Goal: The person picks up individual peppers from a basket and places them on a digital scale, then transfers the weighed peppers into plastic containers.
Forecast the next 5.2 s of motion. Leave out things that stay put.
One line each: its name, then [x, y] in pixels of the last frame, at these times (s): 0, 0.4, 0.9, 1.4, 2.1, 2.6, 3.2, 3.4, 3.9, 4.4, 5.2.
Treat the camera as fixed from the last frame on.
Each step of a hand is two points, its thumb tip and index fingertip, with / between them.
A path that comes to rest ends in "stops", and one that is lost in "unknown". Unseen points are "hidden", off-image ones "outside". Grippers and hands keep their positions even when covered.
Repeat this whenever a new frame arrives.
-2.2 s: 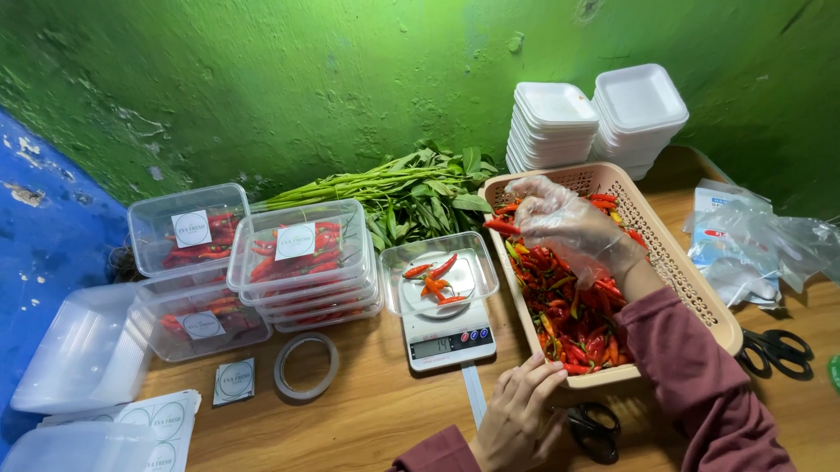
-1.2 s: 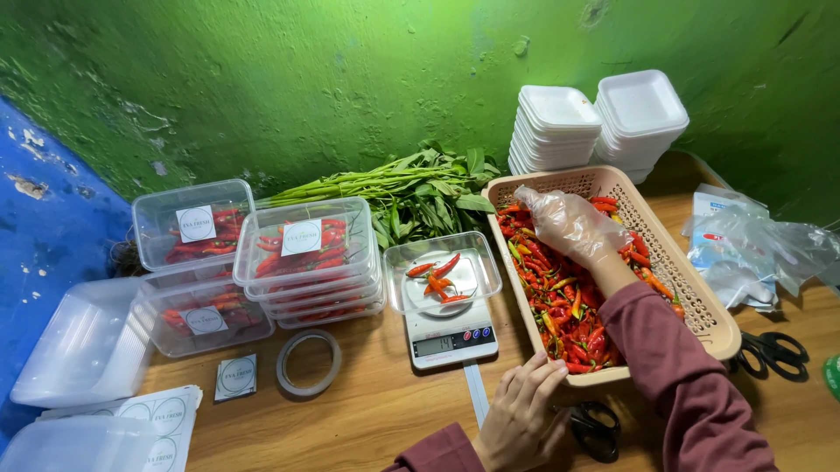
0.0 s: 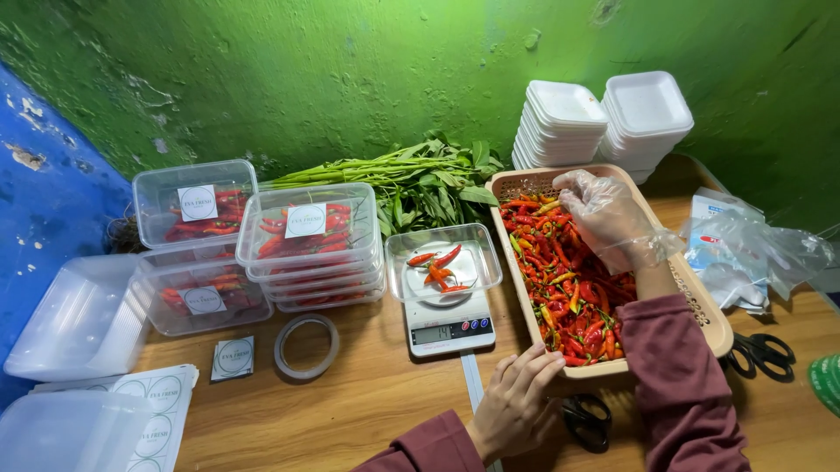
long red chili pepper: hidden hidden hidden [505, 238] [466, 244] [457, 246] [458, 241] [458, 238] [463, 237] [467, 234] [436, 222]
left hand: [559, 404]/[562, 362] [561, 403]/[562, 363] [544, 387]/[545, 353] [456, 248]/[445, 220] [443, 224]/[449, 216] [436, 224]/[441, 215] [437, 225]/[440, 216] [434, 225]/[437, 217] [441, 228]/[443, 220] [442, 230]/[444, 220] [413, 216]/[412, 208]
right hand: [565, 195]/[556, 187] [585, 218]/[579, 212] [563, 246]/[560, 229] [507, 237]/[503, 212] [473, 262]/[457, 233] [484, 273]/[475, 252] [488, 245]/[479, 239] [486, 248]/[478, 236] [484, 231]/[482, 230] [484, 220]/[473, 231] [507, 196]/[500, 210]

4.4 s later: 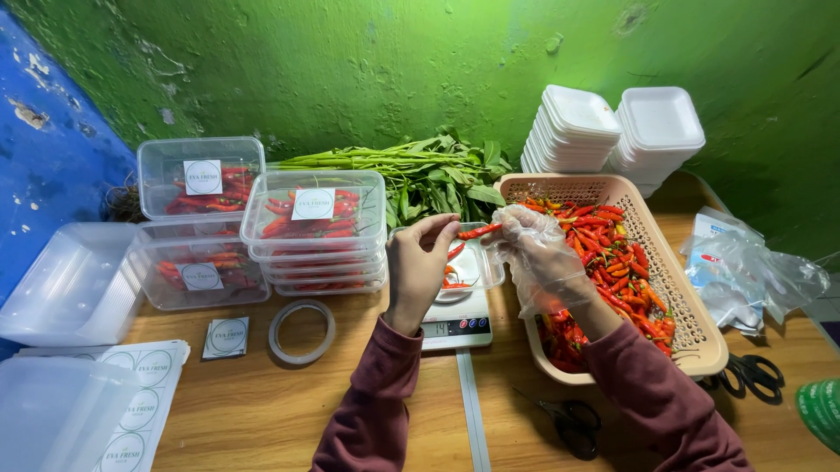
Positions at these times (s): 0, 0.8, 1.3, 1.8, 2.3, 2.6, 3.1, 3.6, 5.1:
long red chili pepper: [479, 231] [450, 216] [458, 222] [477, 237] hidden hidden hidden hidden hidden
left hand: [455, 224]/[457, 215] [427, 207]/[426, 199] [435, 212]/[433, 203] [461, 226]/[457, 217] [450, 216]/[442, 202] [453, 218]/[448, 202] [443, 225]/[438, 201] [461, 241]/[452, 212] [466, 263]/[467, 268]
right hand: [497, 218]/[485, 228] [522, 196]/[514, 210] [518, 207]/[511, 197] [494, 235]/[487, 226] [578, 215]/[576, 216] [633, 220]/[626, 215] [600, 305]/[603, 300] [627, 267]/[623, 250] [586, 267]/[591, 242]

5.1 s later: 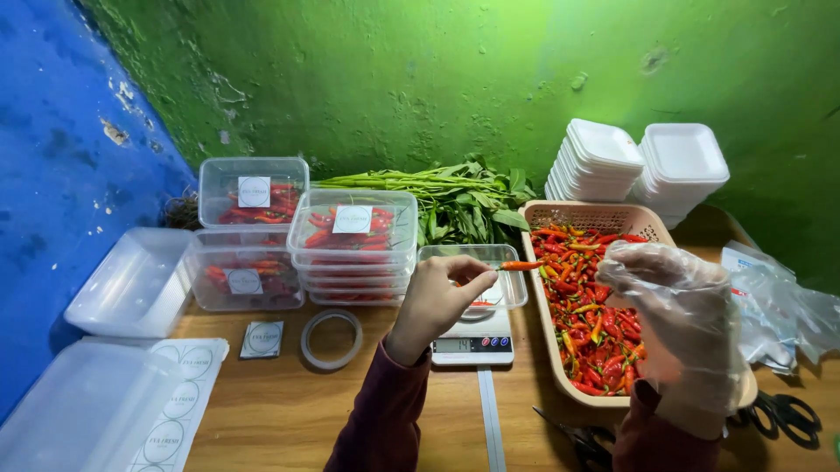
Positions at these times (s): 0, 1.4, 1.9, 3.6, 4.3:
left hand: [495, 274]/[495, 280] [503, 359]/[487, 391] [494, 393]/[499, 390] [487, 395]/[492, 400] [491, 397]/[496, 401]
right hand: [609, 282]/[614, 259] [738, 322]/[805, 313] [730, 297]/[758, 295] [643, 281]/[642, 300] [662, 286]/[670, 281]

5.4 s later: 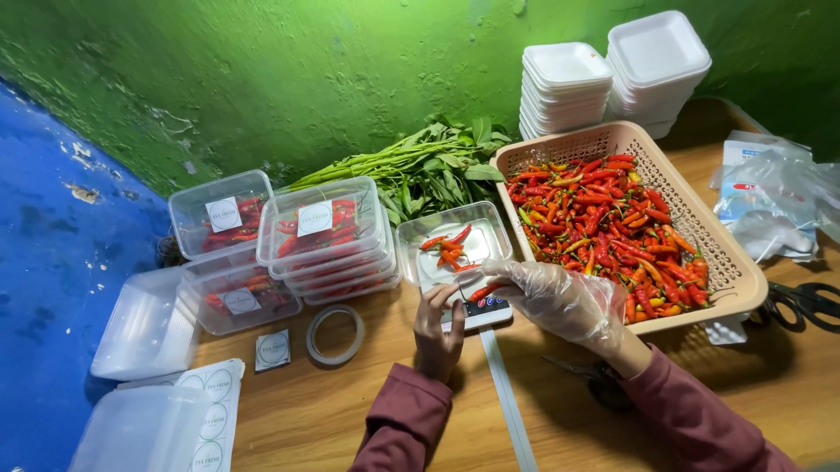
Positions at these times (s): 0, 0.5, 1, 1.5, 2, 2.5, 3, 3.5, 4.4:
curved red chili pepper: [484, 291] [488, 291] [485, 296] [472, 285] [458, 267] stops
left hand: [459, 300]/[456, 285] [467, 300]/[468, 296] [468, 301]/[465, 300] [452, 289]/[442, 287] [443, 268]/[430, 277] [442, 287]/[437, 294] [545, 375]/[536, 372] [542, 379]/[523, 375] [534, 370]/[531, 353]
right hand: [487, 287]/[478, 273] [504, 290]/[495, 280] [509, 287]/[508, 258] [504, 293]/[513, 246] [524, 269]/[521, 254] [545, 244]/[559, 235] [690, 236]/[677, 213] [627, 251]/[626, 229] [664, 238]/[663, 210]

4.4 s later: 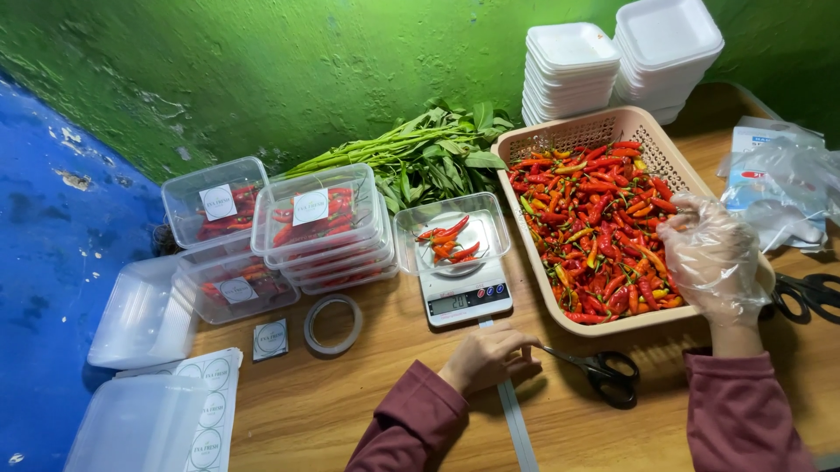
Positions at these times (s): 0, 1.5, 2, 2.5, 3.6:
left hand: [541, 363]/[538, 346] [542, 354]/[543, 340] [540, 353]/[541, 340] [538, 350]/[539, 338] [510, 314]/[488, 305]
right hand: [678, 229]/[676, 200] [640, 247]/[643, 208] [655, 230]/[700, 175] [709, 189]/[717, 173] [523, 315]/[518, 287]

